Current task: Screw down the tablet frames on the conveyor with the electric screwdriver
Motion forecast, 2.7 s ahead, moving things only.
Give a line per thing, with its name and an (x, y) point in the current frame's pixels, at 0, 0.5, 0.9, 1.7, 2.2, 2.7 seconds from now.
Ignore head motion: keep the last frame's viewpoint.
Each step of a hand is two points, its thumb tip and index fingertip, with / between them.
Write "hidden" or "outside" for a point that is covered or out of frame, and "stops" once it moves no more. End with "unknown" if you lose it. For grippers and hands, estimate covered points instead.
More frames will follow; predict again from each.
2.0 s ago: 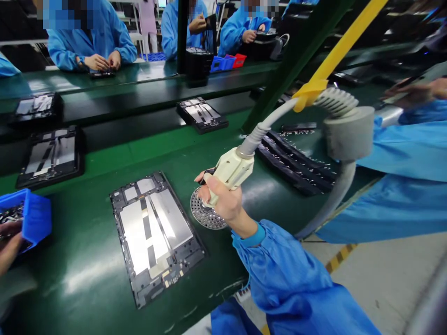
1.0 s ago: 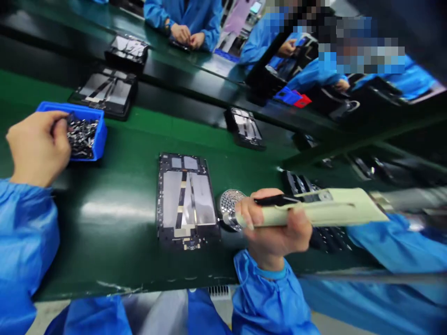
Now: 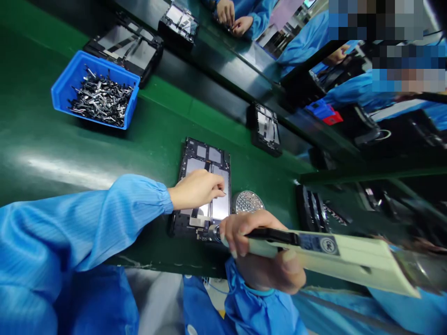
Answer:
cream electric screwdriver: (325, 253) (351, 206) (339, 200) (373, 212) (359, 162) (251, 89)
small metal bracket: (226, 194) (228, 180) (214, 153) (195, 137) (193, 140) (192, 139)
left hand: (223, 192)/(222, 192) (227, 178)/(224, 184) (214, 152)/(208, 151) (196, 132)/(189, 137) (191, 137)/(187, 140) (187, 139)/(187, 140)
right hand: (303, 262)/(250, 239) (349, 193)/(304, 190) (324, 185)/(292, 185) (353, 198)/(310, 189) (336, 152)/(287, 153) (232, 66)/(215, 88)

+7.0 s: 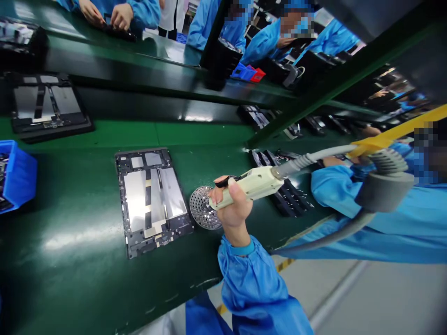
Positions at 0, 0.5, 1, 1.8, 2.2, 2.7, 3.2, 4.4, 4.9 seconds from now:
cream electric screwdriver: (248, 187) (248, 188) (242, 216) (190, 236) (223, 236) (275, 187) (263, 183) (191, 147) (117, 117)
small metal bracket: hidden hidden (71, 197) (156, 190) (157, 194) (156, 196) (154, 193) (129, 162) (133, 164)
right hand: (230, 179)/(218, 183) (228, 181)/(217, 187) (228, 216)/(199, 205) (169, 245)/(156, 236) (198, 235)/(178, 228) (261, 182)/(238, 183) (246, 176)/(230, 181) (167, 144)/(158, 151) (92, 112)/(98, 126)

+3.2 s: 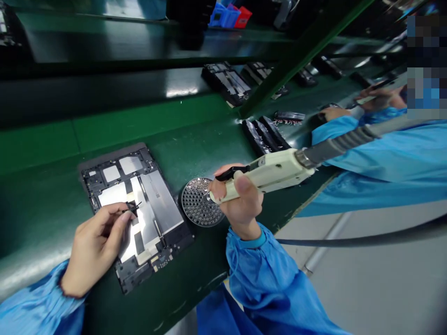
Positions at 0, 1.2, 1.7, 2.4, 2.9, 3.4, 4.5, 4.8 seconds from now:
cream electric screwdriver: (262, 176) (117, 180) (30, 129) (2, 96) (276, 139) (251, 134) (244, 135) (267, 139)
black tablet frame with silver panels: (135, 214) (135, 214) (135, 214) (135, 214) (135, 214) (135, 214) (54, 114) (36, 112)
small metal bracket: (134, 207) (102, 171) (108, 172) (104, 171) hidden hidden hidden hidden
left hand: (131, 214)/(130, 211) (101, 174)/(101, 174) (100, 175)/(108, 172) (96, 174)/(104, 174) (97, 173)/(98, 174) (49, 164)/(62, 165) (74, 147)/(65, 133) (113, 180)/(111, 175)
right hand: (238, 171)/(220, 176) (79, 179)/(96, 175) outside/(19, 144) outside (247, 126)/(233, 131) (231, 128)/(231, 139) (224, 131)/(223, 144) (242, 138)/(235, 150)

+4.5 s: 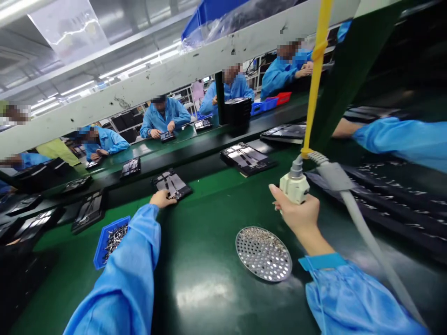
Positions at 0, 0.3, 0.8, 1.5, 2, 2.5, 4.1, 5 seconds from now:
cream electric screwdriver: (293, 188) (300, 189) (273, 216) (258, 219) (260, 219) (260, 218) (297, 213) (213, 273)
black tablet frame with silver panels: (172, 185) (135, 197) stops
black tablet frame with silver panels: (247, 157) (247, 157) (247, 157) (247, 157) (247, 157) (247, 157) hidden (204, 260)
small metal bracket: hidden hidden (155, 245) (155, 245) (155, 245) (155, 245) hidden (149, 256)
left hand: (174, 201)/(171, 194) (191, 222)/(190, 219) (215, 260)/(213, 266) (215, 262)/(213, 271) stops
right hand: (269, 186)/(276, 197) (272, 190)/(278, 200) (246, 216)/(250, 227) (232, 222)/(239, 228) (235, 220)/(239, 224) (233, 222)/(238, 229) (274, 207)/(260, 212) (206, 282)/(198, 277)

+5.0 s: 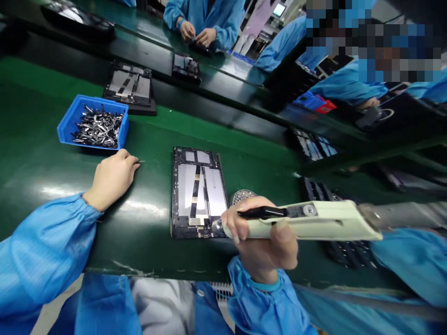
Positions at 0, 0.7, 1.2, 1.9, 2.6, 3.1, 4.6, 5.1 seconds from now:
cream electric screwdriver: (304, 221) (286, 223) (366, 209) (321, 191) (316, 189) (318, 199) (199, 109) (254, 93)
small metal bracket: (140, 162) (188, 178) (277, 212) (208, 150) (201, 143) (184, 140) (169, 139) hidden
left hand: (136, 165)/(134, 164) (174, 180)/(173, 180) (207, 201)/(203, 200) (182, 153)/(174, 148) (179, 148)/(172, 147) (175, 145)/(173, 149) (175, 150)/(178, 153) (179, 140)/(173, 146)
right hand: (279, 225)/(242, 211) (246, 227)/(225, 219) (341, 199)/(287, 202) (294, 177)/(272, 188) (295, 179)/(272, 184) (305, 189)/(278, 185) (180, 100)/(179, 117) (236, 68)/(211, 80)

